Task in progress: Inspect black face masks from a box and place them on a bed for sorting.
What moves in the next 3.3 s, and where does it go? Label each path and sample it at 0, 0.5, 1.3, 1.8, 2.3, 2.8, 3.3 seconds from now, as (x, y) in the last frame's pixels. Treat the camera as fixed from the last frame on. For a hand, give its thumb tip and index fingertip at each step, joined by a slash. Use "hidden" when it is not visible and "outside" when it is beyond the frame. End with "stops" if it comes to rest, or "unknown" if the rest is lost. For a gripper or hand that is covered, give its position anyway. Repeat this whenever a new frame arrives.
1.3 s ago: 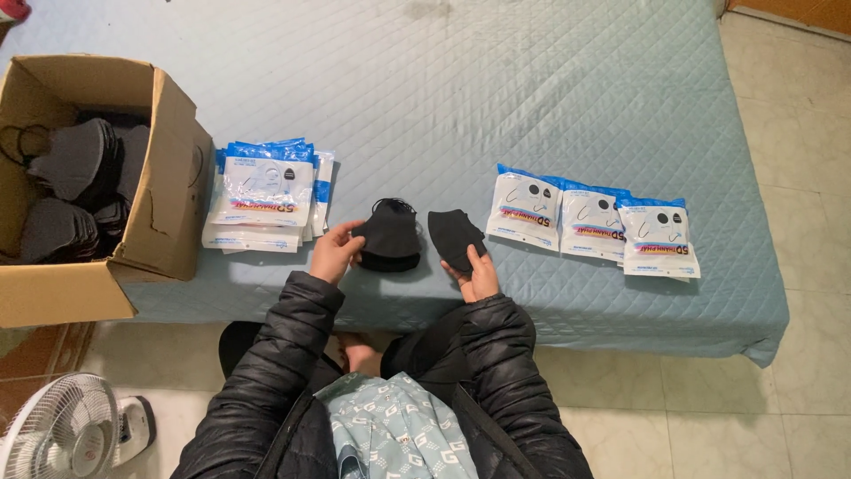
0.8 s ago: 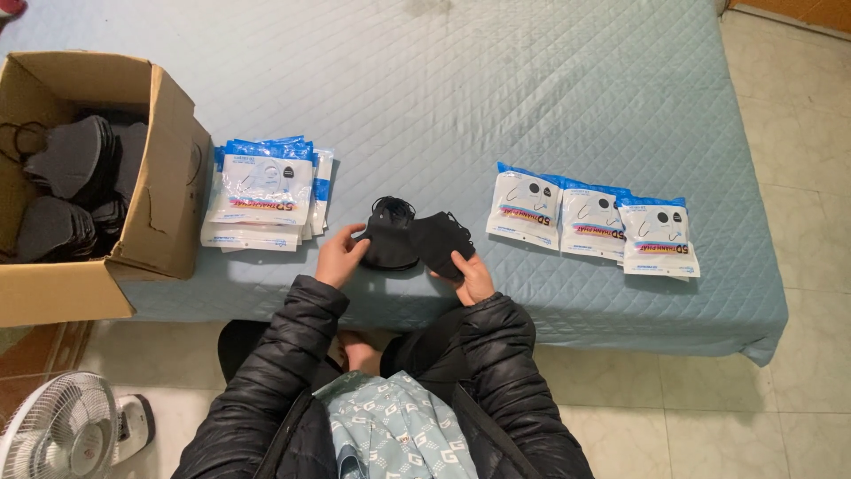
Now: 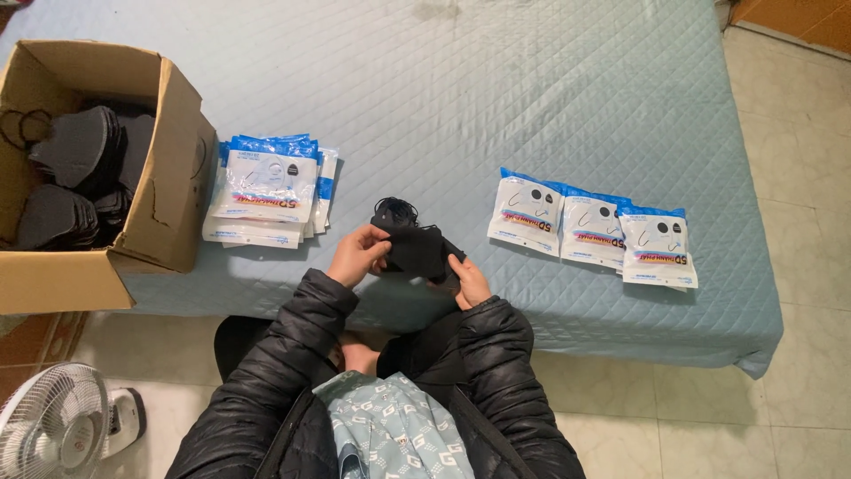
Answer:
stack of black face masks: (392, 224) (392, 224) (392, 224) (392, 224) (379, 251) (380, 274) (302, 283)
black face mask: (416, 250) (390, 240) hidden hidden hidden hidden hidden
black face mask: (449, 262) (455, 248) (423, 266) (387, 242) hidden hidden hidden
left hand: (389, 246)/(389, 240) (361, 248)/(358, 232) (399, 258)/(403, 252) (359, 245)/(356, 226) (384, 260)/(365, 251) (403, 270)/(371, 224) (377, 274)/(364, 243)
right hand: (447, 254)/(439, 246) (465, 246)/(460, 239) (434, 265)/(429, 257) (451, 250)/(438, 244) (418, 266)/(423, 246) (404, 270)/(416, 251) (413, 265)/(427, 237)

